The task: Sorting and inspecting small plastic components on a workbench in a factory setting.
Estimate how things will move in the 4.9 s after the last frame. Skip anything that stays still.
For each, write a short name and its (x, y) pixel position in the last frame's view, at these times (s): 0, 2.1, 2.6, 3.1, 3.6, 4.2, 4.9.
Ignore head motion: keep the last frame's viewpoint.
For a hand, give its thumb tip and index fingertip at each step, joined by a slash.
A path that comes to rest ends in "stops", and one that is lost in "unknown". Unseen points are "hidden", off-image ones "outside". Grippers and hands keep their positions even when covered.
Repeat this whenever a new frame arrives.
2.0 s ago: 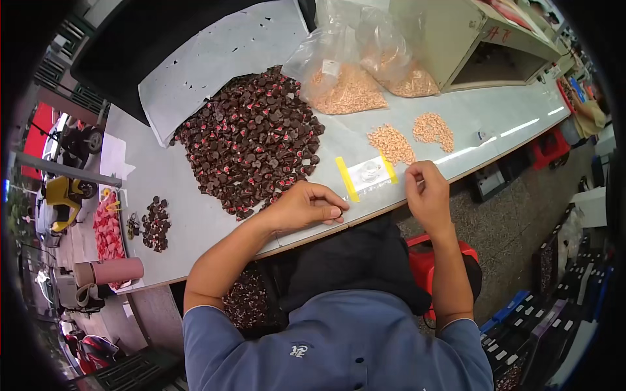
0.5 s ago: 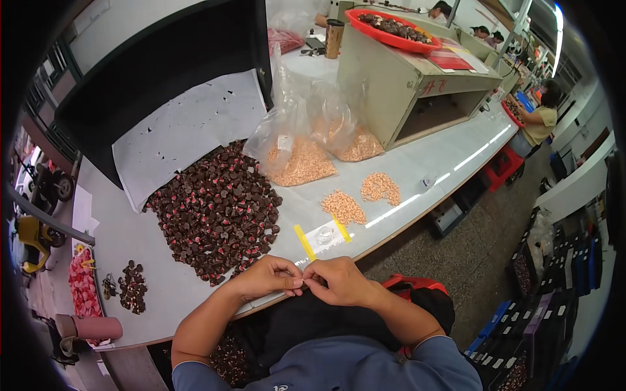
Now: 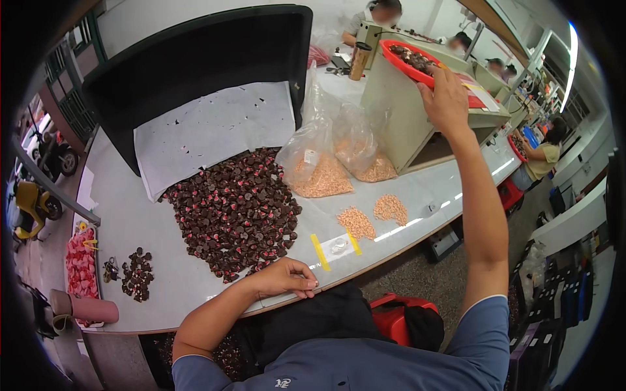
red plastic tray of parts: (413, 62) (463, 84) (463, 84) (463, 84) (463, 84) (460, 86) (428, 61)
right hand: (424, 86)/(432, 74) (401, 83)/(419, 82) (407, 82)/(423, 70) (413, 60)/(424, 66) (405, 51)/(410, 55) (416, 67)/(434, 64) (417, 55)/(420, 53)

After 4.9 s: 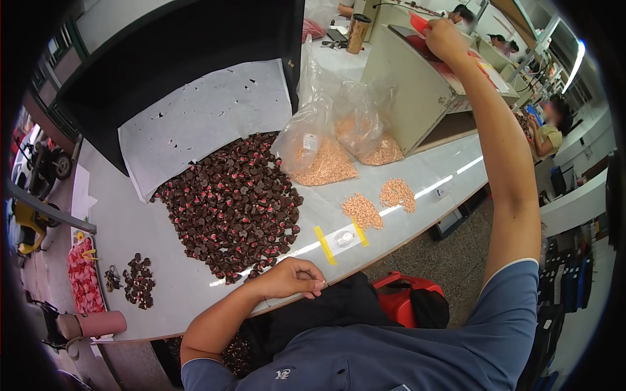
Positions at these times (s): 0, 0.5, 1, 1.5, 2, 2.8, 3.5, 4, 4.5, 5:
red plastic tray of parts: (437, 36) (438, 45) stops
small dark brown plastic component: (324, 284) (325, 284) (321, 277) (321, 278) (325, 280) (327, 277) (328, 268) (327, 267) (323, 268) (320, 271)
tiny beige plastic insert: hidden hidden hidden (378, 230) (327, 278) (355, 246) (342, 259) (333, 268) (324, 268) (322, 271)
left hand: (321, 283)/(321, 284) (321, 284)/(322, 284) (319, 278)/(320, 277) (319, 280)/(319, 280) (323, 281)/(323, 282) (325, 278)/(327, 277) (324, 272)/(330, 265) (322, 268)/(328, 262) (321, 269)/(327, 262) (316, 271)/(321, 265)
right hand: (427, 29)/(429, 27) (406, 30)/(413, 17) (415, 213)/(422, 205) (379, 231)/(381, 229) (331, 278)/(331, 277) (359, 247)/(359, 245) (361, 233)/(361, 231) (341, 268)/(340, 265) (333, 269)/(331, 268) (406, 217)/(405, 216)

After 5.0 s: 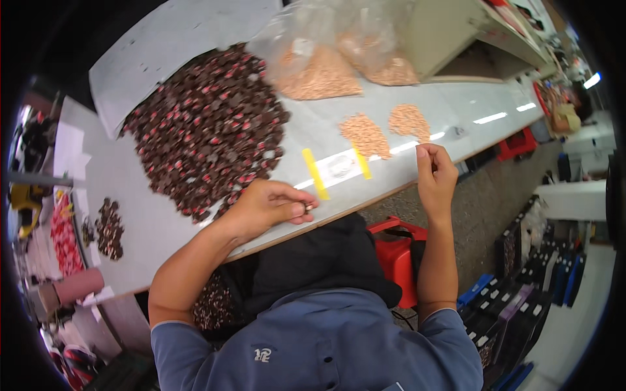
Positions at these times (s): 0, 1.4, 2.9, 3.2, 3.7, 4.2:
small dark brown plastic component: (308, 207) (314, 214) (317, 217) (316, 211) (319, 209) (315, 205)
tiny beige plastic insert: hidden (315, 207) (320, 213) (349, 178) (339, 188) (329, 199)
left hand: (302, 207)/(310, 200) (310, 212)/(313, 213) (314, 216)/(315, 214) (314, 213)/(317, 209) (314, 210)/(322, 205) (312, 207)/(320, 200)
right hand: (419, 150)/(418, 149) (321, 208)/(316, 198) (328, 210)/(325, 205) (357, 180)/(356, 178) (362, 160)/(362, 159) (340, 196)/(339, 194)

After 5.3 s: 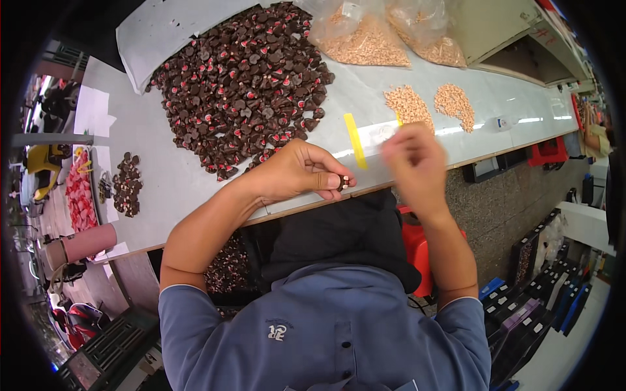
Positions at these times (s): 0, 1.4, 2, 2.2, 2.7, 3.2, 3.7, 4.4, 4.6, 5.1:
small dark brown plastic component: hidden (184, 143) (284, 184) (343, 172) (326, 168) (326, 162) (335, 163) (343, 176) (350, 183) (352, 180)
tiny beige plastic insert: hidden hidden hidden hidden hidden hidden hidden hidden (380, 178) (354, 177)
left hand: (343, 181)/(349, 177) (183, 148)/(175, 143) (273, 177)/(272, 172) (339, 176)/(342, 167) (333, 175)/(343, 165) (332, 172)/(334, 145) (337, 165)/(344, 159) (343, 176)/(348, 169) (348, 180)/(353, 178) (350, 183)/(352, 179)
right hand: (388, 147)/(396, 142) (425, 127)/(427, 126) (426, 128)/(429, 126) (421, 129)/(424, 129) (426, 139)/(427, 136) (417, 137)/(421, 135) (414, 135)/(420, 136) (419, 138)/(423, 140) (383, 169)/(389, 169) (370, 178)/(373, 174)

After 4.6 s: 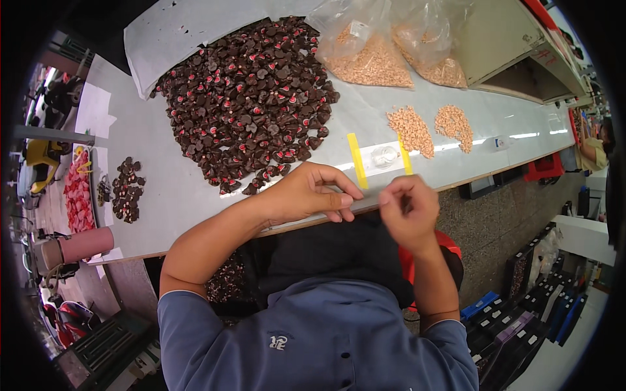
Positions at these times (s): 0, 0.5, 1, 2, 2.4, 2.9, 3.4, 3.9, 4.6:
small dark brown plastic component: (352, 201) (355, 198) (354, 209) (359, 198) (356, 190) (354, 187) (352, 188) (344, 192) (346, 195)
tiny beige plastic insert: (381, 196) (357, 196) (356, 206) (384, 173) (397, 158) (363, 188) (357, 190) (349, 193) hidden
left hand: (351, 199)/(355, 196) (353, 201)/(354, 197) (354, 210)/(352, 207) (354, 197)/(362, 188) (354, 192)/(362, 185) (352, 189)/(359, 183) (350, 189)/(359, 181) (343, 193)/(349, 185) (345, 194)/(352, 187)
right hand: (385, 188)/(390, 188) (372, 197)/(375, 193) (365, 206)/(366, 202) (411, 155)/(412, 155) (407, 161)/(407, 160) (372, 188)/(372, 186) (369, 192)/(370, 190) (458, 149)/(461, 147) (445, 137)/(448, 137)

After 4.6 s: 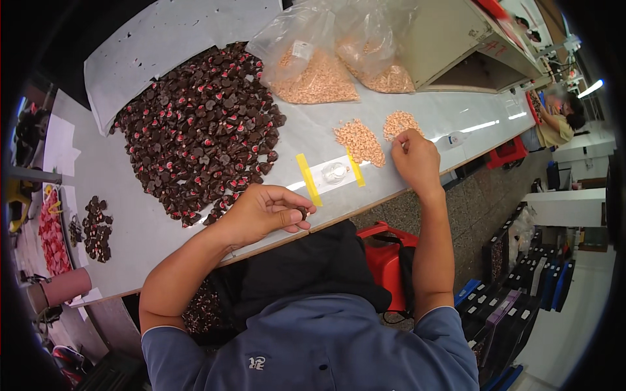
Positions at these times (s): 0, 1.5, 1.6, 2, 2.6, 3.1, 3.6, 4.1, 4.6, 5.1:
small dark brown plastic component: (302, 213) (311, 212) (311, 212) (313, 211) (313, 208) (313, 205) (310, 208) (306, 208) hidden hidden
tiny beige plastic insert: hidden (311, 207) (311, 207) (348, 175) (331, 189) (317, 201) (313, 206) (308, 205) hidden hidden
left hand: (301, 213)/(307, 205) (308, 205)/(310, 209) (308, 205)/(310, 209) (310, 209)/(313, 208) (309, 211)/(317, 204) (308, 205)/(316, 200) (305, 209)/(312, 204) (302, 205)/(311, 195) (193, 181)/(183, 157) (116, 202)/(105, 188)
right hand: (397, 142)/(400, 142) (318, 210)/(319, 207) (319, 209)/(320, 207) (358, 176)/(356, 175) (358, 169)/(359, 168) (325, 201)/(326, 200) (323, 201)/(327, 194) (377, 162)/(384, 155) (390, 157)/(400, 146) (387, 155)/(394, 145)

